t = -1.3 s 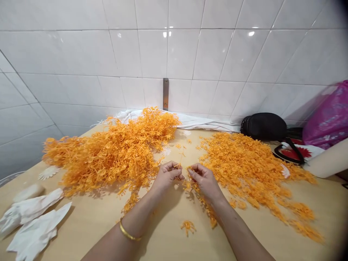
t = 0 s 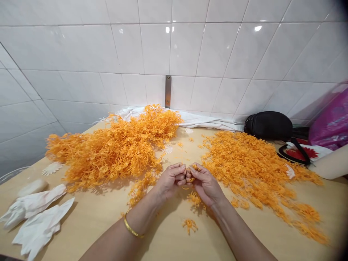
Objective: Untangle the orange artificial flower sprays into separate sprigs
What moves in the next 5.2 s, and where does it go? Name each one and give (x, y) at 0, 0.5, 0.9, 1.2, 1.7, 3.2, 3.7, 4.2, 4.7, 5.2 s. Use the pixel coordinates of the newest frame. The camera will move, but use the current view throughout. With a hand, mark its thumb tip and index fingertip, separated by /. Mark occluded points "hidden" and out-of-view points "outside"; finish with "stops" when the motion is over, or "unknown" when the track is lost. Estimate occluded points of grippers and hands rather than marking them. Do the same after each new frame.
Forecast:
orange artificial flower spray: (190, 188) (192, 185) (192, 186) (191, 179) (190, 182) (186, 187) (182, 186) (182, 170) (181, 170) (178, 173)
left hand: (187, 167)/(185, 173) (189, 166)/(185, 174) (186, 164)/(179, 172) (179, 158)/(175, 166) (180, 159)/(176, 169) (191, 173)/(186, 179) (188, 170)/(184, 174) (185, 164)/(183, 166) (182, 167)/(182, 167) (182, 161)/(179, 171)
right hand: (191, 169)/(192, 174) (193, 166)/(193, 171) (199, 159)/(201, 166) (222, 154)/(225, 153) (190, 175)/(188, 176) (189, 168)/(187, 175) (209, 157)/(208, 160) (214, 156)/(207, 158) (189, 167)/(189, 168) (189, 170)/(186, 166)

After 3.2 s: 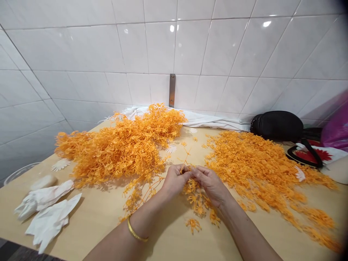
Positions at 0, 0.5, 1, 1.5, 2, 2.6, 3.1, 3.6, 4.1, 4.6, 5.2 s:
orange artificial flower spray: (190, 187) (186, 185) (186, 170) (185, 170) (182, 172) (180, 174) (181, 175) (181, 176) (184, 167) (187, 168) (182, 166)
left hand: (195, 172)/(190, 178) (193, 170)/(188, 173) (189, 163)/(187, 165) (186, 166)/(186, 167) (186, 160)/(183, 170) (187, 161)/(184, 172) (184, 163)/(183, 168) (184, 161)/(181, 167) (190, 176)/(183, 171) (189, 167)/(183, 167) (186, 168)/(182, 167)
right hand: (193, 167)/(191, 174) (214, 157)/(212, 160) (219, 156)/(211, 158) (194, 167)/(193, 168) (193, 169)/(190, 165) (195, 169)/(198, 170) (203, 162)/(204, 165) (188, 171)/(188, 175) (188, 173)/(189, 172) (199, 165)/(200, 169) (215, 160)/(211, 160)

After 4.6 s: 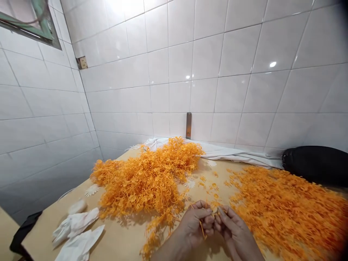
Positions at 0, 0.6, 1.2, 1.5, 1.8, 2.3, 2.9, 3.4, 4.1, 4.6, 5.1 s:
orange artificial flower spray: (209, 212) (203, 207) (209, 217) (209, 217) (210, 218) (202, 217) (207, 215) (203, 223) (208, 217) (204, 219) (204, 219)
small orange flower sprig: hidden hidden hidden hidden hidden hidden hidden hidden (221, 211) (215, 211) (214, 211)
left hand: (212, 211)/(205, 209) (208, 211)/(204, 209) (219, 216)/(217, 222) (214, 209)/(210, 216) (216, 213)/(210, 217) (210, 205)/(205, 211) (216, 212)/(212, 216) (204, 203)/(201, 209) (212, 206)/(211, 213) (209, 204)/(207, 210) (209, 205)/(210, 207)
right hand: (222, 209)/(225, 215) (241, 205)/(237, 205) (219, 218)/(215, 217) (219, 218)/(216, 220) (213, 213)/(212, 220) (230, 204)/(226, 209) (216, 210)/(218, 219) (223, 209)/(226, 216) (215, 212)/(220, 221) (214, 215)/(217, 223) (214, 213)/(216, 222)

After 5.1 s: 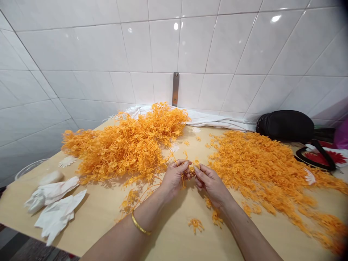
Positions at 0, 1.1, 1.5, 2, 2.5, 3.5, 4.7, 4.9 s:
small orange flower sprig: (194, 167) (194, 166) (192, 166) (196, 171) (196, 165) (203, 163) hidden hidden
left hand: (190, 163)/(191, 165) (190, 162)/(192, 162) (189, 164)/(189, 167) (181, 159)/(182, 162) (183, 159)/(184, 158) (183, 159)/(180, 161) (187, 162)/(186, 165) (192, 165)/(190, 169)
right hand: (194, 168)/(195, 175) (196, 167)/(197, 176) (193, 169)/(195, 175) (199, 167)/(201, 172) (199, 170)/(196, 166) (202, 166)/(201, 160) (205, 163)/(205, 158) (197, 166)/(194, 168)

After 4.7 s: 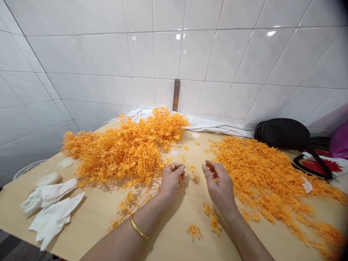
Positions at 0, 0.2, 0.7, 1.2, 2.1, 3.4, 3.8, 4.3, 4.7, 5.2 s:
orange artificial flower spray: (183, 176) (187, 179) (184, 179) (188, 178) (182, 172) (150, 194) (150, 194) (172, 213) (184, 235) (193, 222)
left hand: (186, 166)/(185, 170) (191, 169)/(189, 174) (189, 168)/(187, 171) (193, 176)/(196, 181) (191, 179)/(193, 185) (112, 257)/(119, 240) outside/(103, 256) (119, 252)/(127, 237) outside/(170, 238) (195, 197)/(189, 200)
right hand: (204, 168)/(204, 163) (196, 171)/(193, 173) (216, 162)/(217, 161) (197, 172)/(197, 171) (235, 160)/(238, 167) (209, 185)/(206, 172) (178, 201)/(175, 187) (215, 206)/(206, 198) (197, 244)/(193, 228) (204, 223)/(202, 222)

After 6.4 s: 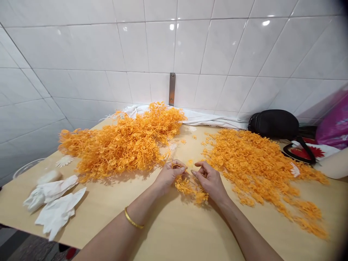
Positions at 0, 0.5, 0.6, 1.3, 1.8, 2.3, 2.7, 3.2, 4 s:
orange artificial flower spray: (188, 184) (191, 188) (191, 189) (192, 191) (188, 186) (189, 190) (188, 193) (192, 194) (177, 200)
left hand: (188, 169)/(184, 170) (190, 171)/(186, 173) (191, 172)/(187, 174) (197, 174)/(194, 177) (188, 169)/(184, 173) (191, 172)/(187, 177) (198, 183)/(191, 182) (195, 181)/(192, 181) (189, 175)/(185, 175)
right hand: (194, 171)/(194, 167) (197, 165)/(193, 167) (193, 167)/(194, 171) (199, 162)/(200, 170) (226, 159)/(224, 154) (192, 171)/(192, 174) (192, 168)/(193, 173) (191, 167)/(191, 171) (213, 157)/(215, 164)

